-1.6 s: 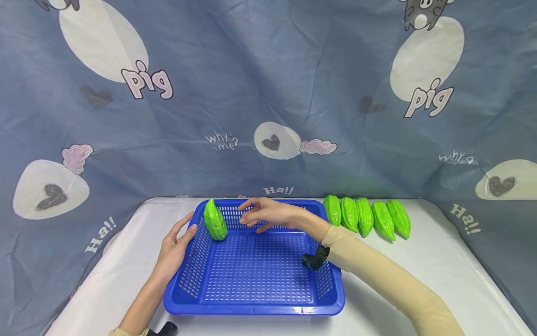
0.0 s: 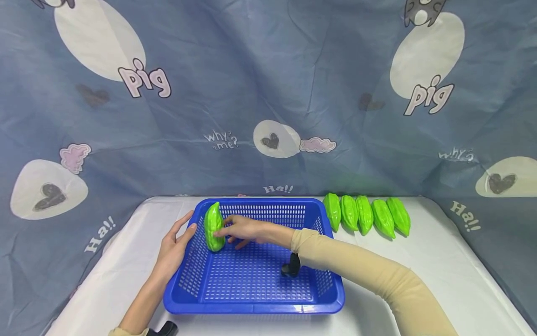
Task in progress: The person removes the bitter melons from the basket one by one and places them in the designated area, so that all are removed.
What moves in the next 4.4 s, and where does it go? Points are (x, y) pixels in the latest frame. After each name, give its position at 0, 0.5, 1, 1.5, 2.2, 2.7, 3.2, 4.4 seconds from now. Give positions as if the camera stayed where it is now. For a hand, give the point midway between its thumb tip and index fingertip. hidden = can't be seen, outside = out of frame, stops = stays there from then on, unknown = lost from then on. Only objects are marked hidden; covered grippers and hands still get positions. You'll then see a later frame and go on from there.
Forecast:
green bitter melon: (214, 228) (219, 234) (220, 230) (233, 223) (275, 211) (312, 203) (348, 198) (426, 205)
right hand: (212, 231) (212, 235) (213, 226) (225, 217) (269, 202) (307, 195) (345, 190) (423, 198)

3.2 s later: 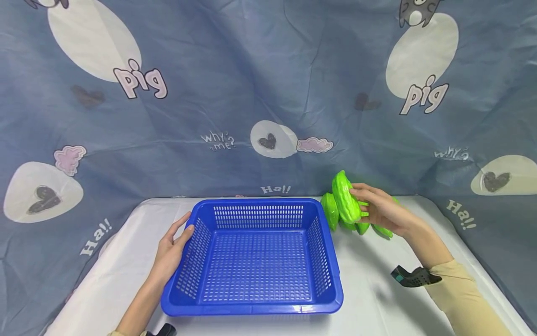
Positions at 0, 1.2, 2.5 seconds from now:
green bitter melon: (346, 198) (423, 204) (415, 216)
right hand: (342, 190) (420, 197) (413, 209)

